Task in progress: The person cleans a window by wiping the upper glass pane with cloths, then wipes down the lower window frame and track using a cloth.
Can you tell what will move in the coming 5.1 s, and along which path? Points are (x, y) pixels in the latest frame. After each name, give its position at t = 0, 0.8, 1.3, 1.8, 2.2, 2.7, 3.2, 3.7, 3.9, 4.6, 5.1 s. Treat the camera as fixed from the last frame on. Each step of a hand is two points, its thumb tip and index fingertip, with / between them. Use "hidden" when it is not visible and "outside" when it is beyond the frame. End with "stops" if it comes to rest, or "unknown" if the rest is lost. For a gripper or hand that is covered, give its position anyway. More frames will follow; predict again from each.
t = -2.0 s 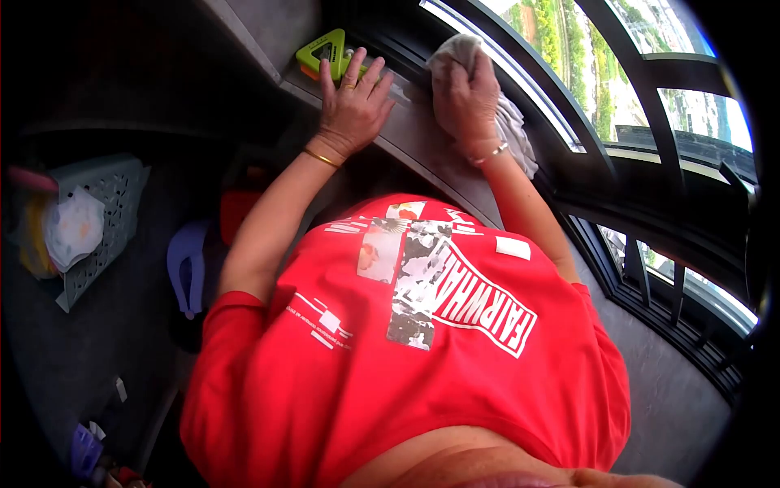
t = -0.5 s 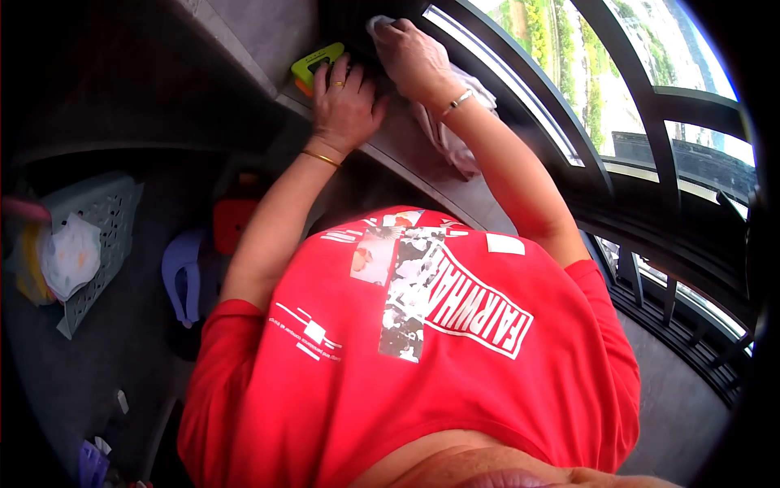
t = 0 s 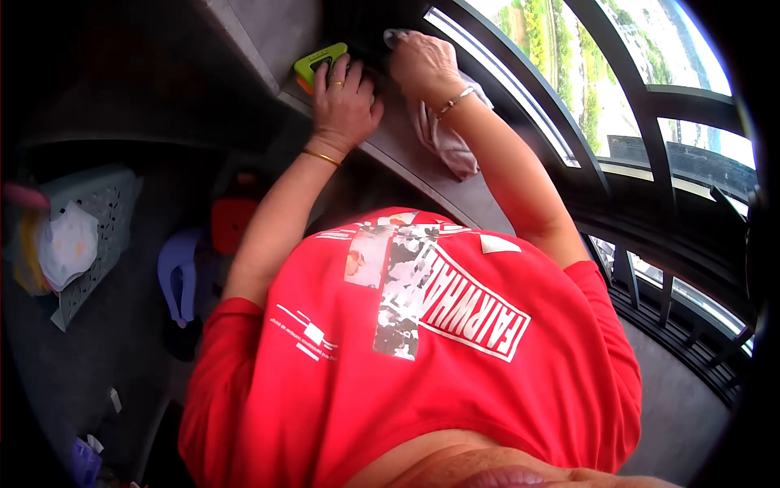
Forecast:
light grey cleaning cloth: (441, 128) (446, 133) (443, 130) (443, 133) (440, 134) (444, 138) (460, 103) (467, 110) (465, 108) (500, 194) (506, 216)
left hand: (379, 94)/(371, 77) (382, 96)/(368, 76) (387, 96)/(374, 76) (382, 97)/(368, 81) (383, 100)/(369, 84) (383, 99)/(366, 79) (388, 100)/(371, 69) (394, 103)/(376, 72) (389, 103)/(379, 66) (349, 96)/(330, 74) (339, 96)/(319, 64)
right hand: (397, 55)/(396, 49) (402, 63)/(389, 50) (382, 47)/(371, 40) (397, 65)/(392, 59) (373, 49)/(365, 42) (398, 74)/(383, 60) (362, 69)/(357, 55) (386, 79)/(381, 66) (370, 78)/(373, 70) (474, 172)/(476, 155) (535, 194)/(531, 176)

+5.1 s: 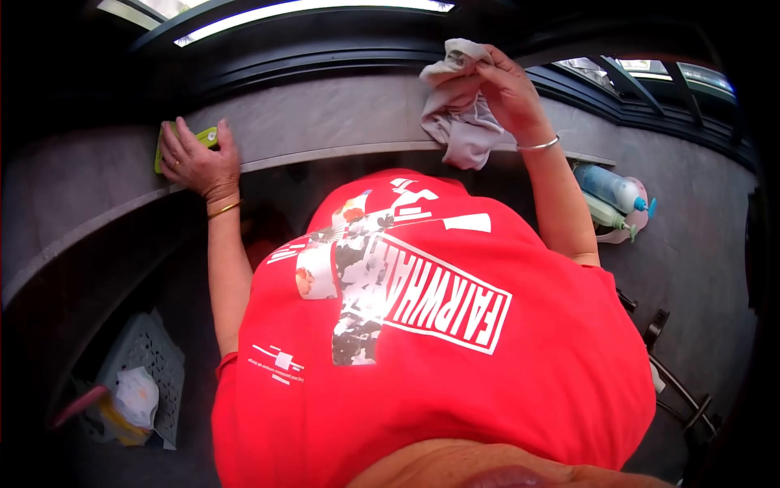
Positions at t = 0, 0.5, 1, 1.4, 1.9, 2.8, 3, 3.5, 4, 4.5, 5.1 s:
light grey cleaning cloth: (458, 107) (432, 101) (400, 111) (397, 95) (354, 100) (370, 96) (376, 94) (362, 43) (375, 114) (401, 112) (395, 96)
left hand: (221, 119)/(180, 116) (364, 95)/(343, 42) (309, 69)/(309, 64) (237, 105)/(227, 98) (204, 100)/(186, 90) (222, 92)/(203, 80) (229, 88)/(212, 75) (223, 93)/(210, 79) (201, 117)/(187, 102) (198, 126)/(181, 112) (393, 137)/(398, 112)
right hand: (475, 65)/(458, 50) (463, 40)/(422, 29) (362, 67)/(356, 62) (272, 91)/(261, 84) (174, 64)/(173, 57) (218, 62)/(215, 56) (233, 52)/(226, 47) (233, 66)/(231, 56) (361, 64)/(341, 45) (434, 30)/(426, 24) (378, 10)/(356, 3)

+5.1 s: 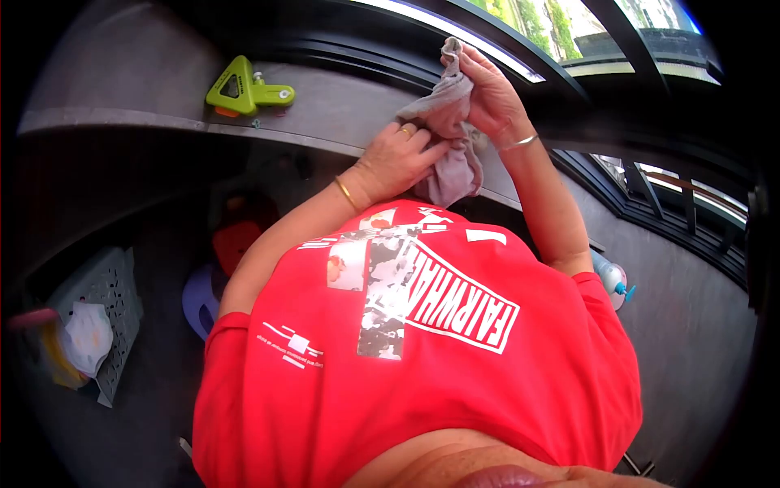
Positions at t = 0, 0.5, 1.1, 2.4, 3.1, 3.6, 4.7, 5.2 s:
light grey cleaning cloth: (448, 134) (435, 142) (437, 126) (377, 124) (386, 134) (426, 126) (426, 126) (403, 133)
left hand: (430, 169)/(443, 149) (402, 127)/(392, 105) (439, 63)/(443, 34) (299, 98)/(278, 73) (307, 95)/(287, 69) (276, 97)/(256, 73) (390, 84)/(392, 81) (363, 62)/(357, 43)
right hand: (465, 56)/(449, 42) (528, 96)/(512, 81) (455, 105)/(453, 49) (296, 34)/(298, 31) (322, 46)/(324, 41) (486, 93)/(474, 79) (489, 76)/(471, 87) (384, 60)/(378, 41)

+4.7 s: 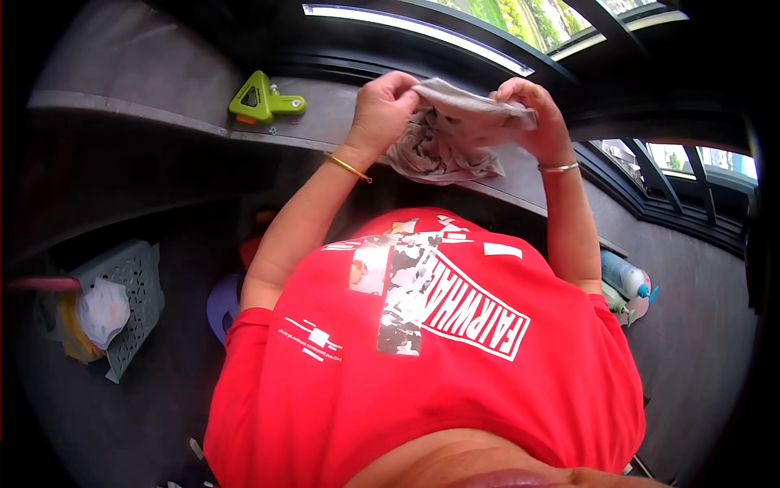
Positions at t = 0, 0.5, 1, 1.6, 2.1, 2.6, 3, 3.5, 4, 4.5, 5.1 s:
light grey cleaning cloth: (451, 137) (428, 143) (464, 138) (468, 139) (469, 143) (460, 147) (467, 150) (459, 150) stops
left hand: (417, 91)/(419, 89) (391, 70)/(385, 51) (303, 80)/(283, 59) (329, 74)/(310, 48) (329, 77)/(313, 52) (308, 89)/(295, 65) (297, 96)/(284, 73) (292, 99)/(279, 77) (316, 88)/(302, 65) stops
right hand: (515, 92)/(497, 101) (412, 69)/(406, 49) (389, 38)/(380, 27) (332, 10)/(335, 1) (361, 15)/(355, 6) (430, 62)/(408, 32) (510, 101)/(500, 82) (457, 73)/(435, 41) (332, 12)/(328, 3) (345, 25)/(326, 11) (368, 34)/(355, 14)

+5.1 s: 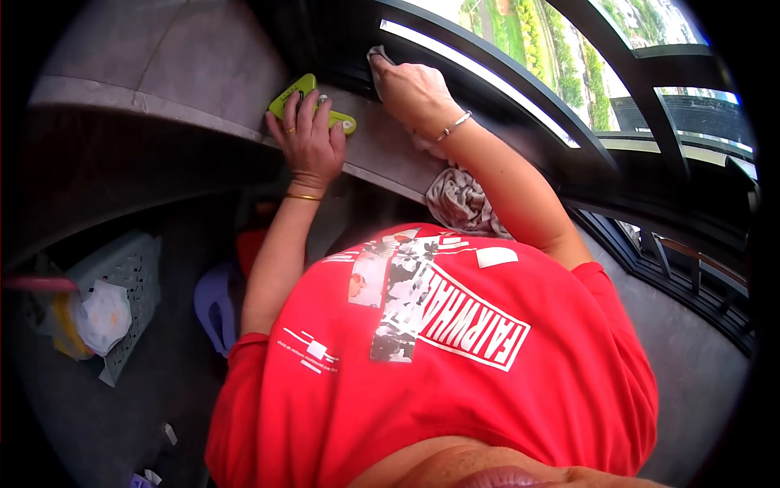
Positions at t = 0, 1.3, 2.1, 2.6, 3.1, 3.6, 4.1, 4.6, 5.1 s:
light grey cleaning cloth: (458, 189) (457, 195) (449, 178) (442, 179) (434, 191) (451, 185) stops
left hand: (339, 123)/(328, 101) (305, 137)/(296, 116) (410, 142)/(416, 139) (385, 128)/(396, 116) (355, 114)/(353, 109) (308, 127)/(290, 108) (324, 118)/(300, 94) (325, 122)/(304, 97) unknown
right hand: (385, 78)/(375, 59) (508, 162)/(493, 145) (486, 122)/(468, 140) (427, 122)/(418, 126) (363, 138)/(363, 107) (349, 62)/(348, 42) (318, 32)/(315, 15) (338, 70)/(330, 65) (353, 73)/(348, 62)

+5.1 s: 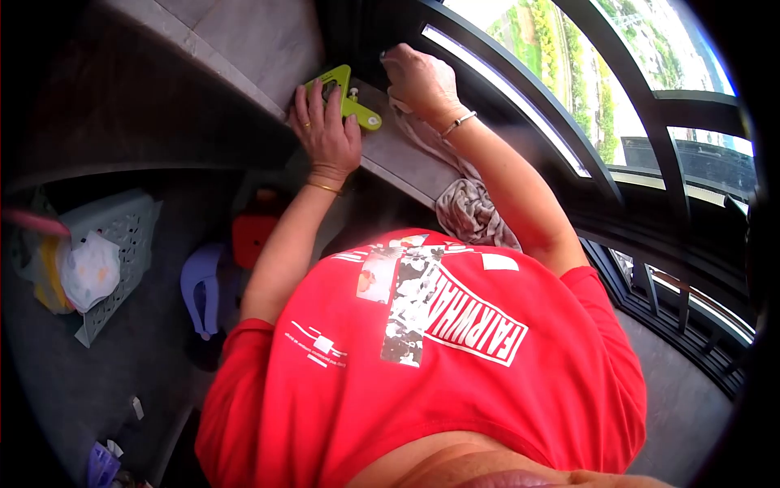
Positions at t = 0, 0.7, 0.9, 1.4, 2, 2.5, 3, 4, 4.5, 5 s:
light grey cleaning cloth: (466, 195) (481, 202) (476, 201) (473, 214) (455, 215) (458, 204) (479, 210) (500, 217) (493, 221) (473, 194)
right hand: (390, 72)/(387, 61) (395, 74)/(382, 63) (396, 79)/(381, 65) (383, 75)/(381, 76) (367, 78)/(367, 72) (442, 134)/(438, 114) (529, 202)/(527, 182) (576, 223)/(567, 197) (551, 257)/(543, 248) (538, 236)/(537, 227)

